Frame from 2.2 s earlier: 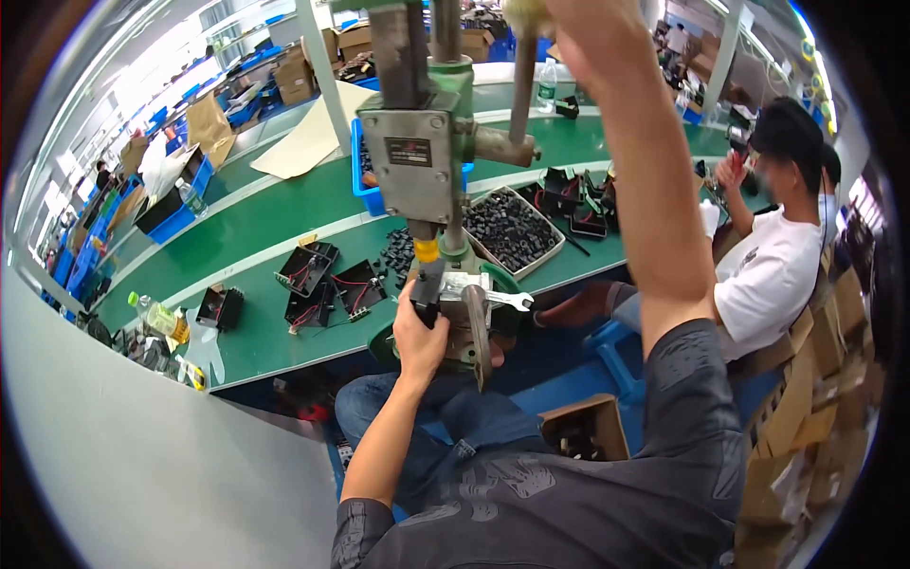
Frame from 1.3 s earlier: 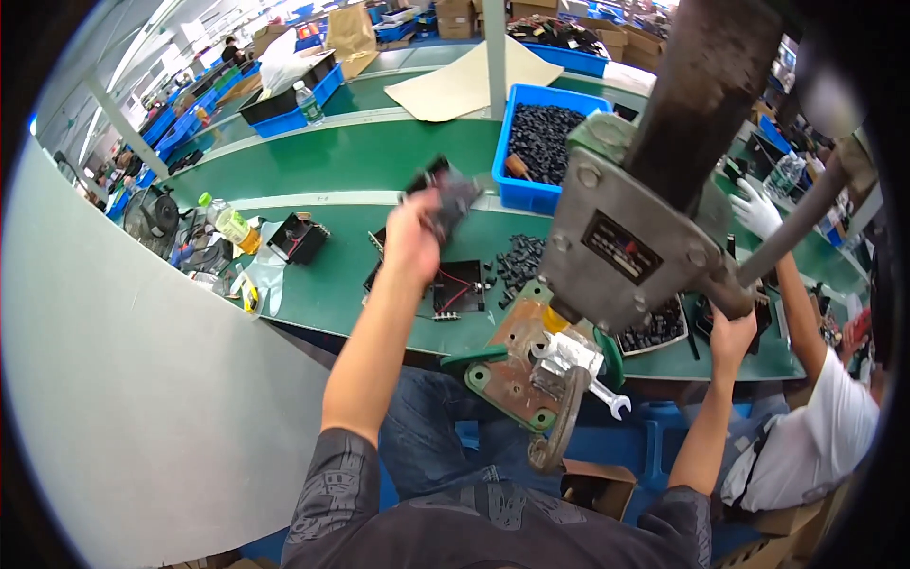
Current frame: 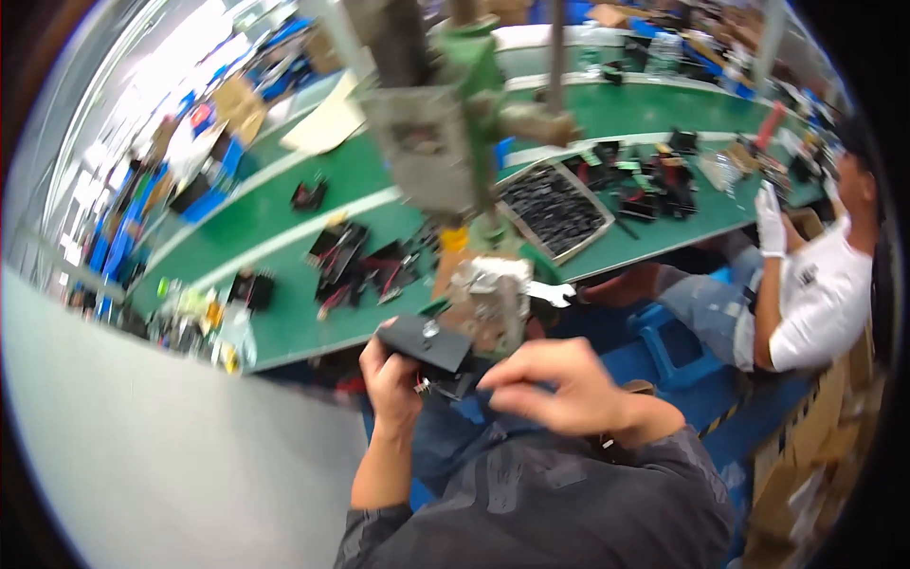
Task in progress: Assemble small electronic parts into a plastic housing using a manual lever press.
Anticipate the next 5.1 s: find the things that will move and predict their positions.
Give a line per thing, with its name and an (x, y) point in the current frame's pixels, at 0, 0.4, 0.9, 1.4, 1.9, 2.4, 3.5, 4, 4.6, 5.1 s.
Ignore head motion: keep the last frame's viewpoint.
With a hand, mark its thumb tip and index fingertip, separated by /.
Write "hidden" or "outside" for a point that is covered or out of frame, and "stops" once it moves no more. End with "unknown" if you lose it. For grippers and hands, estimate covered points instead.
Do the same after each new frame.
black plastic housing with wires: (428, 351) (463, 386) (458, 370) (444, 368) (432, 377) (433, 369) (415, 360) (438, 349) (451, 347) (435, 356)
small black knob: hidden hidden hidden hidden hidden hidden (548, 197) (534, 271) (496, 334) hidden
left hand: (409, 364)/(405, 320) (443, 380)/(456, 363) (421, 375)/(418, 330) (400, 351)/(418, 334) (387, 354)/(406, 339) (389, 346)/(408, 334) (374, 342)/(392, 327) (388, 324)/(404, 310) (412, 325)/(414, 312) (402, 345)/(407, 334)
right hand: (504, 400)/(490, 385) (489, 372)/(471, 359) (486, 351)/(483, 350) (472, 372)/(469, 369) (469, 377)/(455, 371) (500, 352)/(486, 338) (554, 203)/(556, 198) (540, 261)/(529, 257) (504, 329)/(500, 322) (504, 346)/(485, 343)

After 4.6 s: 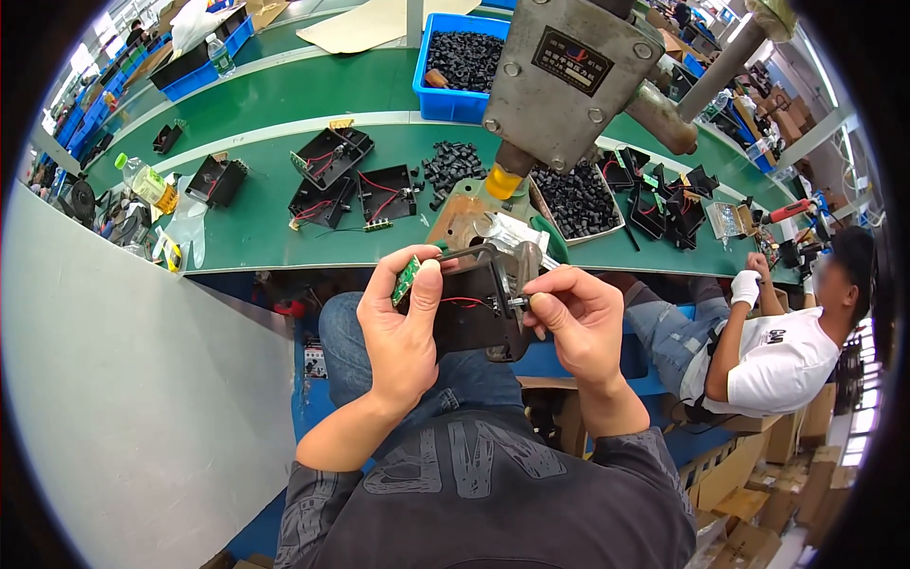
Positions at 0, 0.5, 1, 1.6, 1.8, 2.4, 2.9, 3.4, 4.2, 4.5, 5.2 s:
black plastic housing with wires: (472, 304) (487, 306) (491, 298) (437, 288) (429, 248) (470, 233) (480, 231) (486, 223) (488, 228) (490, 226) (489, 239)
press lever with yellow-taped grip: (739, 51) (739, 51) (739, 51) (739, 51) (739, 51) (739, 51) (739, 51) (729, 40) (690, 231) (649, 235) (624, 253)
small black knob: (522, 303) hidden hidden hidden (423, 219) (470, 216) (481, 214) (488, 205) hidden hidden hidden
left hand: (436, 266)/(437, 251) (416, 286)/(421, 274) (371, 274)/(383, 253) (419, 316)/(396, 266) (433, 268)/(399, 230) (476, 260)/(448, 217) (482, 267)/(463, 215) (484, 258)/(468, 209) (489, 251)/(473, 209) (492, 256)/(475, 214) (494, 262)/(475, 215)
right hand: (532, 301)/(530, 292) (523, 318)/(513, 311) (475, 316)/(485, 267) (466, 290)/(444, 235) (517, 268)/(518, 237) (548, 289)/(549, 274) (576, 280)/(578, 263) unknown

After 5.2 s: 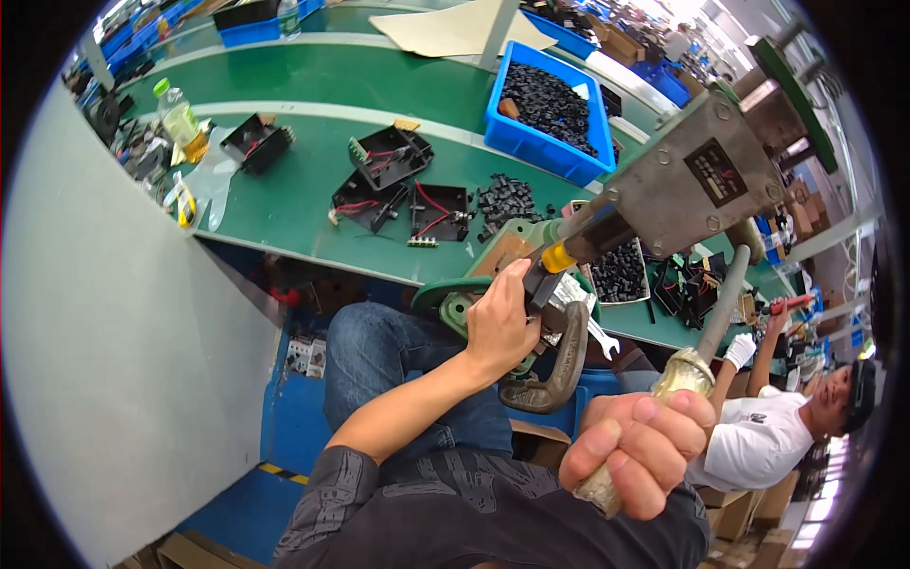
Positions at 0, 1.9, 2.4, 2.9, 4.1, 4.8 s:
black plastic housing with wires: (537, 287) (504, 343) (542, 250) (450, 44) stops
black plastic housing with wires: hidden hidden hidden hidden (592, 164) (599, 324)
press lever with yellow-taped grip: (708, 344) hidden hidden (830, 197) (802, 183) (802, 183)
left hand: (531, 310)/(529, 261) (419, 319)/(404, 240) (435, 276)/(438, 209) (445, 212)/(447, 200) (291, 340)/(291, 335) (576, 342)/(574, 282)

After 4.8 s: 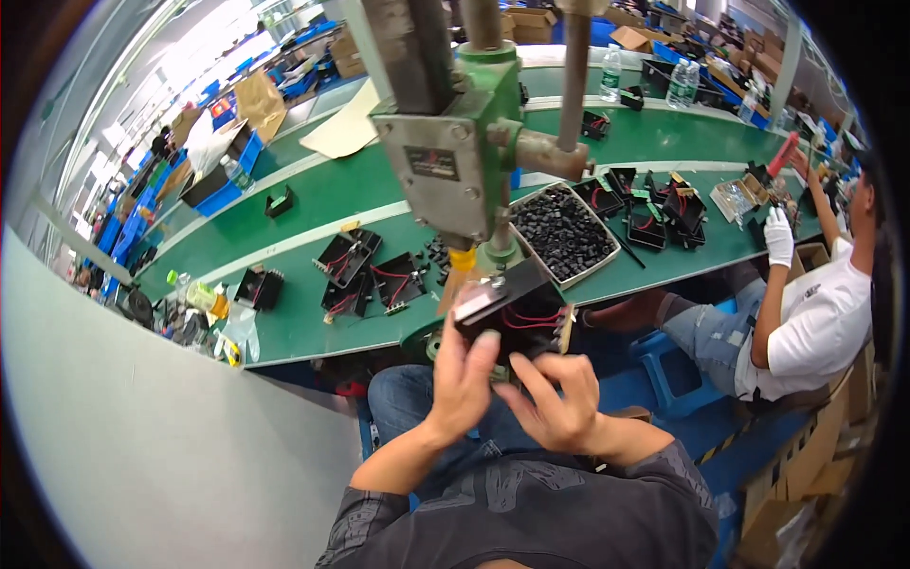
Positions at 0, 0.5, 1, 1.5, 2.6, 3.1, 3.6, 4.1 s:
black plastic housing with wires: (515, 313) (451, 401) (463, 399) (439, 393) (461, 380) (458, 385) (442, 383) (405, 367)
small black knob: hidden hidden hidden hidden (509, 352) (484, 372) (467, 368) (403, 325)
left hand: (501, 338)/(481, 289) (434, 374)/(445, 342) (454, 379)/(457, 350) (426, 368)/(426, 343) (451, 361)/(442, 329) (444, 379)/(435, 345) (427, 377)/(410, 348) (385, 371)/(369, 342)
right hand: (518, 381)/(518, 370) (479, 378)/(464, 368) (493, 383)/(482, 381) (577, 242)/(580, 239) (512, 340)/(502, 341) (499, 367)/(487, 363) (487, 365)/(470, 358) (446, 388)/(432, 378)

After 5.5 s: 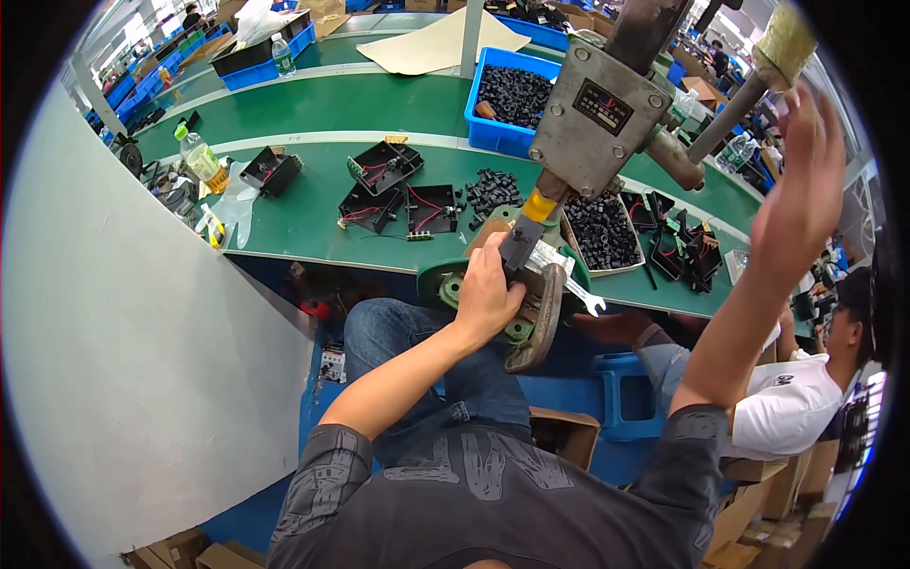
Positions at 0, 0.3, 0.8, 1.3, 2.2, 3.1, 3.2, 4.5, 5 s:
black plastic housing with wires: (518, 249) (510, 257) (485, 264) (509, 249) (418, 169) (297, 107) stops
black plastic housing with wires: hidden hidden hidden hidden hidden (493, 307) (489, 316) (451, 317) (474, 325)
press lever with yellow-taped grip: (749, 94) (748, 95) (647, 240) (732, 213) (736, 100) stops
left hand: (513, 281)/(509, 233) (514, 278)/(507, 236) (518, 275)/(507, 236) (517, 281)/(511, 237) (392, 179)/(399, 157) (473, 304)/(485, 259) (467, 309)/(482, 265) (428, 298)/(445, 270) (467, 302)/(485, 273)

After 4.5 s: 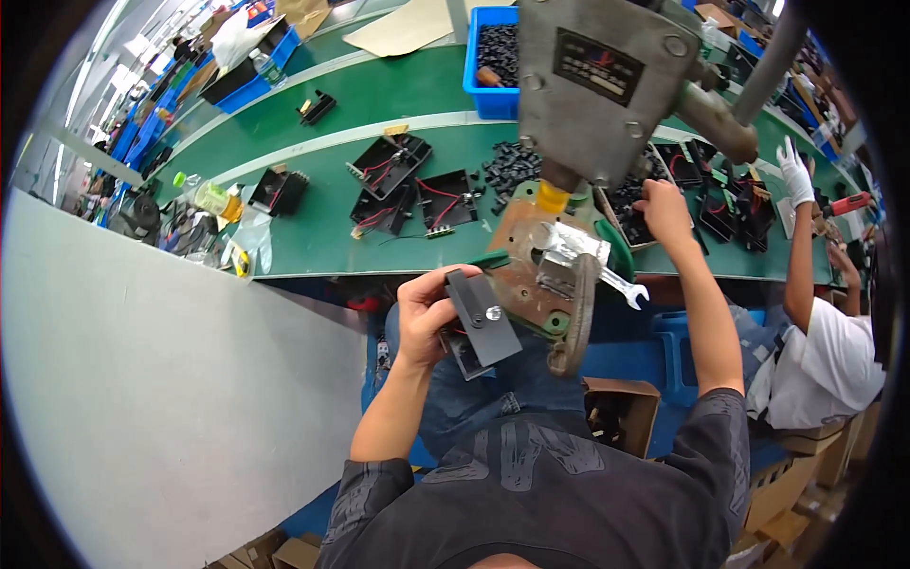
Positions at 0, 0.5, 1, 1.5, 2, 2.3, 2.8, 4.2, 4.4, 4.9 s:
black plastic housing with wires: (479, 323) (498, 339) (521, 353) (525, 356) (532, 350) (538, 357) (466, 305) (537, 242) (548, 234) (548, 235)
press lever with yellow-taped grip: (783, 40) (783, 40) (783, 40) (783, 40) (783, 40) (783, 40) (783, 40) (783, 40) hidden (700, 314)
small black knob: hidden (636, 231) (586, 315) (577, 325) (566, 336) (561, 347) (451, 252) (540, 222) (551, 215) hidden
left hand: (452, 306)/(466, 271) (487, 315)/(504, 278) (515, 317)/(531, 282) (515, 327)/(528, 287) (511, 349)/(525, 297) (512, 359)/(528, 306) (451, 314)/(439, 266) (539, 270)/(522, 220) (550, 271)/(533, 220) (551, 266)/(528, 216)
right hand: (640, 203)/(647, 199) (643, 221)/(632, 216) (595, 300)/(582, 297) (585, 305)/(579, 311) (574, 333)/(572, 334) (573, 346)/(570, 348) (484, 366)/(482, 332) (743, 210)/(775, 175) unknown

